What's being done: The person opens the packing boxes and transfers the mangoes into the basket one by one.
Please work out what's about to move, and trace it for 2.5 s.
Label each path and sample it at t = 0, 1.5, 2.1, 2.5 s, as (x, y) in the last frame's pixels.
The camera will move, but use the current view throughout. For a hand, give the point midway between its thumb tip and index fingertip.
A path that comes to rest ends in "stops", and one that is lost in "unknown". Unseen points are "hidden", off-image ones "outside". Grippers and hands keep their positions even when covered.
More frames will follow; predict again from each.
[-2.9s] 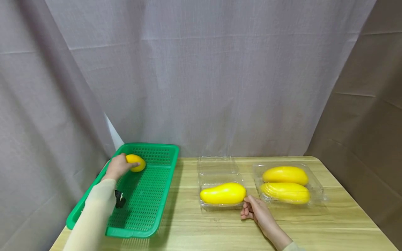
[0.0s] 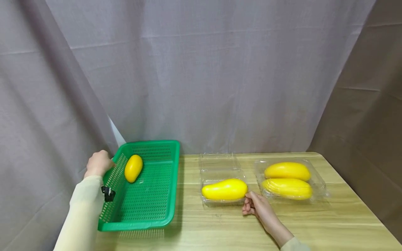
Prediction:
left hand: (120, 164) (119, 160) (151, 146) (188, 154)

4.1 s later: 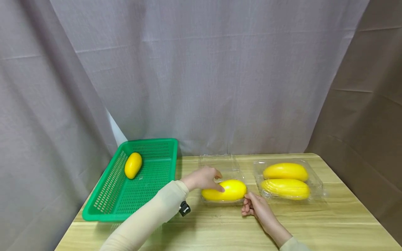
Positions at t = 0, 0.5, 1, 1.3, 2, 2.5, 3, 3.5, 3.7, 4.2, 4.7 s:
long yellow mango: (225, 190) (225, 191) (226, 191) (226, 191) (226, 191) (227, 191) (227, 191) (227, 190) (226, 190) (223, 180) (218, 165)
left hand: (230, 184) (231, 192) (231, 194) (232, 194) (232, 193) (234, 193) (235, 193) (234, 193) (232, 192) (230, 183) (225, 166)

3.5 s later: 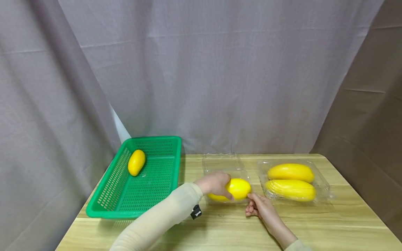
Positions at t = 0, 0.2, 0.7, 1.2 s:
long yellow mango: (230, 190) (229, 190) (227, 179) (222, 163)
left hand: (237, 193) (235, 192) (233, 183) (229, 165)

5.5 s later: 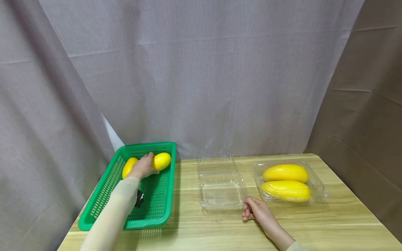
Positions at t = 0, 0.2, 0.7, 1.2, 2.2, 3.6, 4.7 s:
left hand: (164, 162) (164, 162) (167, 162) (165, 165) (163, 163) (193, 172) (222, 207)

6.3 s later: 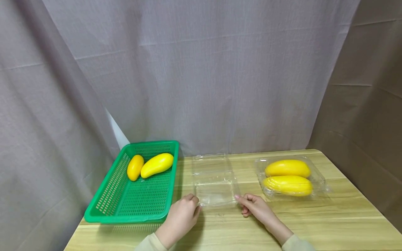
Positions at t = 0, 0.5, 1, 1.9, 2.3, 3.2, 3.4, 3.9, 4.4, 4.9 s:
left hand: (206, 205) (203, 206) (207, 204) (206, 203) (211, 197) (239, 199) (251, 202) (268, 194) (269, 189) (270, 188)
right hand: (246, 200) (245, 201) (246, 200) (245, 200) (245, 199) (257, 196) (271, 184) (326, 169) (333, 184) (330, 184)

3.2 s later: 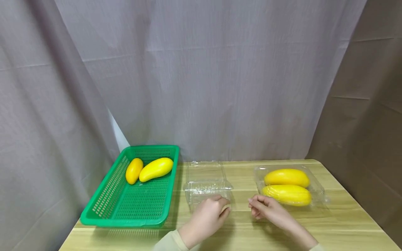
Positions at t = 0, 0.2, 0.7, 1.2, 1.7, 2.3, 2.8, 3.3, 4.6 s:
left hand: (237, 205) (250, 210) (266, 202) (268, 197) (268, 196) (264, 202) (263, 206) stops
right hand: (255, 203) (270, 191) (326, 179) (333, 194) (330, 194) (325, 199) (323, 201) (322, 197) (266, 202)

